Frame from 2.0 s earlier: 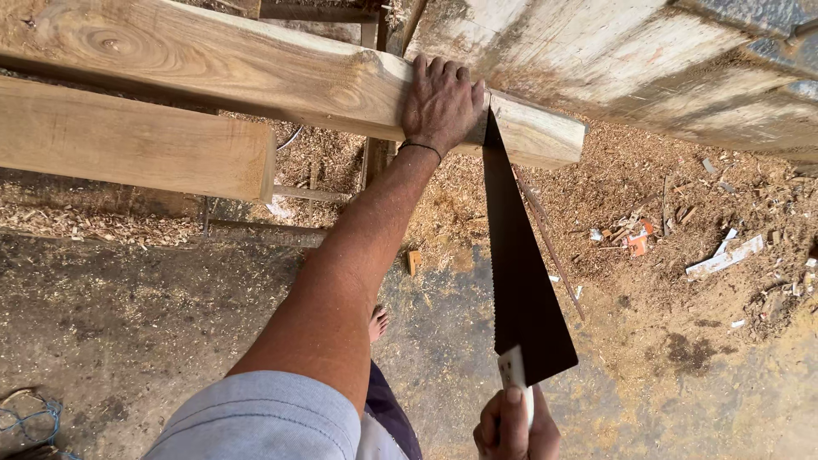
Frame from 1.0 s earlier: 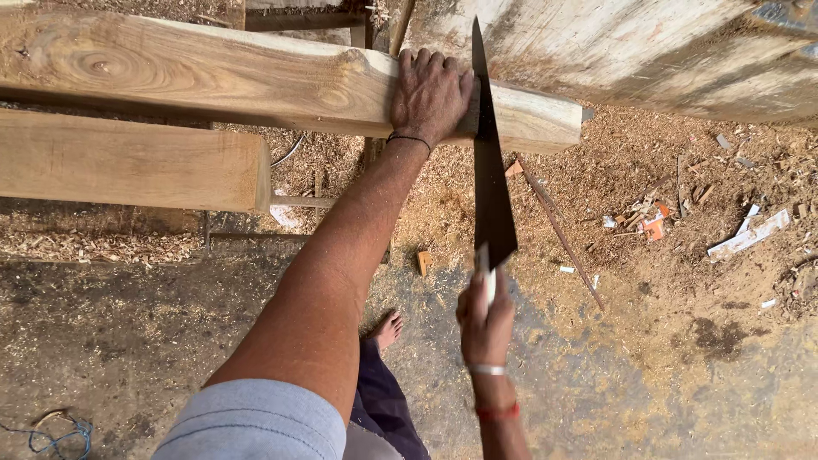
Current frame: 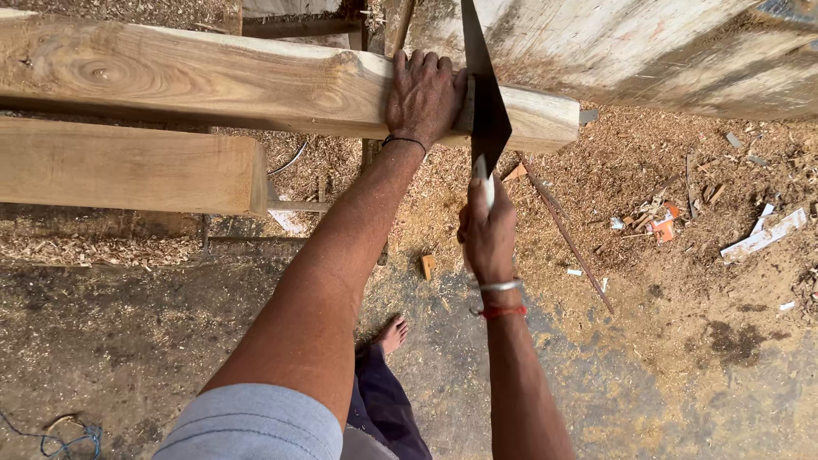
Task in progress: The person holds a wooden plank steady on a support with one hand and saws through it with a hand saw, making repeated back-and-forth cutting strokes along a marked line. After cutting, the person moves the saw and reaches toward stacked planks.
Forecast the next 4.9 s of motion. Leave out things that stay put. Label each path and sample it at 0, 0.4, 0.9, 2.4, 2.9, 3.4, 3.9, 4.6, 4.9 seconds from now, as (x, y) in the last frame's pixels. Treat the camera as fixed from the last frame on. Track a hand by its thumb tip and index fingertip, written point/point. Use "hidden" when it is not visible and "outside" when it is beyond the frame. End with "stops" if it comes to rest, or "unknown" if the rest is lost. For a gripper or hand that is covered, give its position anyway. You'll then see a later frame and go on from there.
hand saw with dark blade and white handle: (488, 109) (473, 252) (474, 254) (517, 218) (506, 155) (499, 98) (496, 108) (493, 113) (496, 258)
right hand: (477, 192)/(467, 202) (461, 346)/(458, 326) (455, 351)/(441, 360) (520, 315)/(501, 302) (507, 233)/(486, 256) (495, 158)/(478, 188) (490, 165)/(473, 190) (483, 181)/(468, 197) (490, 357)/(472, 352)

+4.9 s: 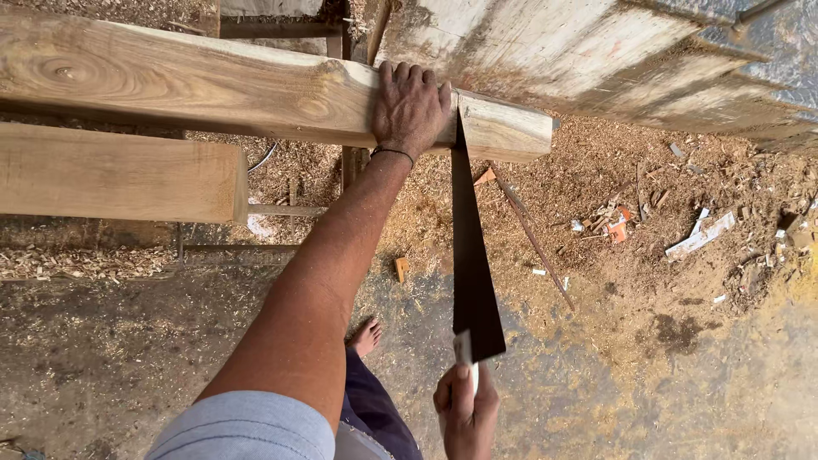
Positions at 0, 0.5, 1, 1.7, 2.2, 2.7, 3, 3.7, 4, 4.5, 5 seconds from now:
hand saw with dark blade and white handle: (472, 266) (456, 269) (450, 239) (475, 110) (485, 168) (504, 248) (481, 146) (472, 257) (474, 158) (467, 233) (449, 265)
right hand: (468, 360)/(450, 357) (444, 367)/(431, 371) (436, 324)/(430, 306) (477, 162)/(456, 166) (489, 231)/(474, 266) (509, 328)/(483, 316) (480, 216)/(460, 241) (464, 349)/(448, 345) (475, 230)/(457, 255) (464, 319)/(446, 334) (429, 361)/(416, 373)

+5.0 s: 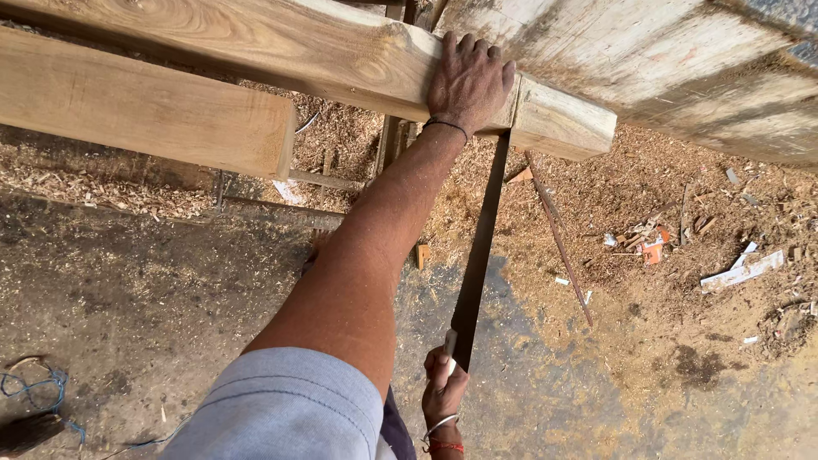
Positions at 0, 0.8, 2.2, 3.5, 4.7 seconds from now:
hand saw with dark blade and white handle: (478, 259) (534, 191) (524, 261) (517, 167) (469, 256)
left hand: (514, 57)/(491, 49) (512, 67)/(487, 65) (513, 71)/(486, 68) (510, 67)/(486, 67) (494, 60)/(473, 55)
right hand: (444, 352)/(429, 361) (523, 265)/(500, 259) (511, 352)/(495, 332) (501, 246)/(485, 243) (447, 341)/(433, 346)

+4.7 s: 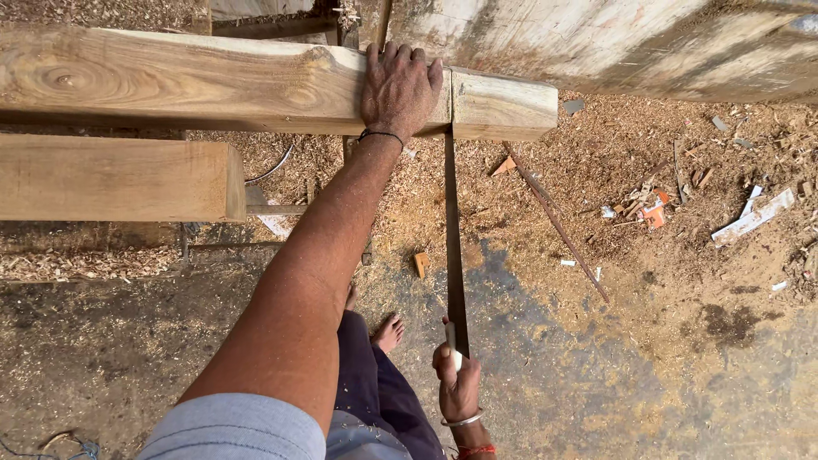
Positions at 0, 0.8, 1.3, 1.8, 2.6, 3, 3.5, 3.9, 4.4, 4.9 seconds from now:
hand saw with dark blade and white handle: (455, 256) (480, 192) (470, 109) (470, 82) (485, 206) (471, 81) (477, 125) (499, 266) (484, 260) (471, 189)
left hand: (436, 61)/(418, 60) (440, 56)/(421, 62) (446, 50)/(427, 47) (442, 57)/(428, 48) (452, 56)/(429, 57) (449, 55)/(428, 57) (453, 57)/(430, 57) (451, 60)/(430, 61) (452, 55)/(429, 51) (455, 55)/(433, 47)
right hand: (448, 345)/(436, 353) (477, 279)/(486, 253) (470, 184)/(470, 166) (468, 143)/(457, 145) (484, 294)/(476, 332) (473, 142)/(471, 182) (479, 195)/(470, 232) (496, 356)/(483, 395) (481, 355)/(463, 383) (464, 277)/(454, 296)

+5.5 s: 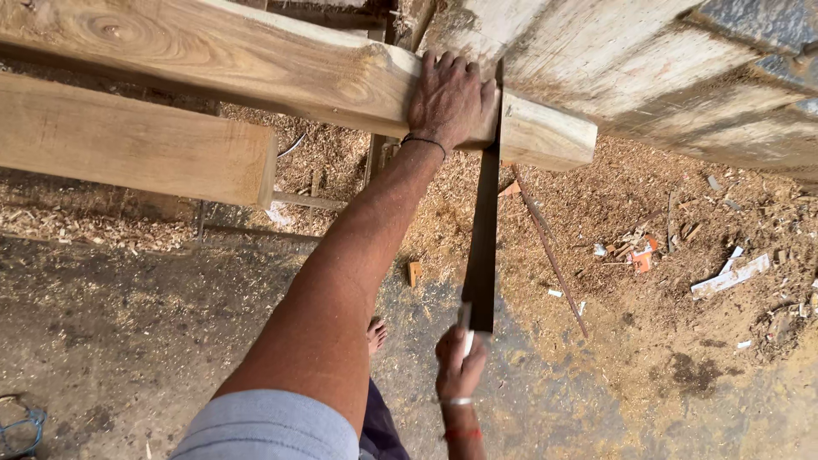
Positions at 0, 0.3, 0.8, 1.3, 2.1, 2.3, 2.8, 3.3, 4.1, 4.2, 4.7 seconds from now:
hand saw with dark blade and white handle: (483, 236) (489, 271) (517, 105) (519, 127) (511, 195) (513, 287) (484, 279) (520, 293) (522, 184) (514, 114) (532, 196)
left hand: (489, 84)/(467, 73) (492, 79)/(466, 77) (492, 79)/(468, 71) (494, 83)/(469, 77) (493, 75)/(470, 65) (491, 79)/(467, 69) (489, 76)/(465, 67) (488, 84)/(468, 79) (488, 104)/(466, 104) (483, 104)/(466, 104) (488, 90)/(470, 81)
right hand: (464, 320)/(457, 303) (474, 359)/(458, 374) (511, 162)/(481, 191) (516, 181)/(489, 212) (500, 279)/(470, 291) (504, 389)/(470, 391) (460, 375)/(442, 368) (519, 406)/(496, 395) (516, 260)/(482, 280) (505, 173)/(477, 198) (529, 266)/(490, 282)

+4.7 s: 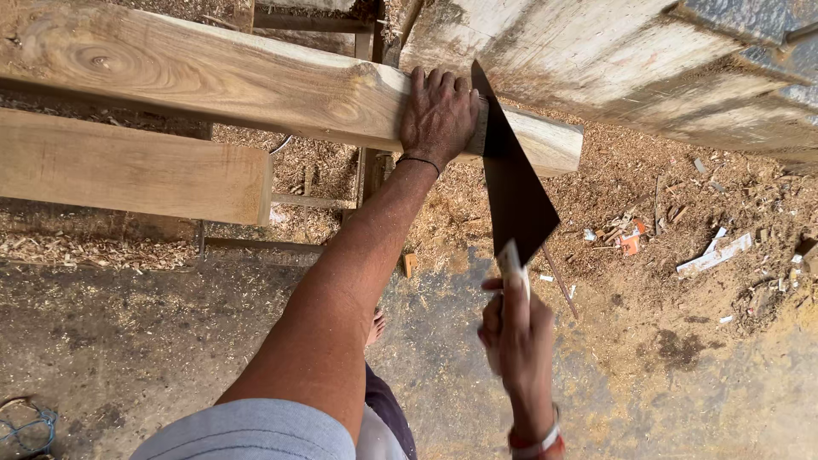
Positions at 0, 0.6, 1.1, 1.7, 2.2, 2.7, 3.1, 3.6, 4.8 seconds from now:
hand saw with dark blade and white handle: (518, 204) (505, 201) (505, 280) (490, 288) (481, 267) (478, 233) (485, 265) (488, 205) (496, 222)
right hand: (516, 273)/(479, 286) (501, 280)/(471, 297) (495, 370)/(462, 374) (474, 388)/(446, 385) (457, 367)/(435, 364) (460, 317)/(438, 313) (474, 369)/(450, 361) (479, 272)/(447, 285) (481, 299)/(451, 310)

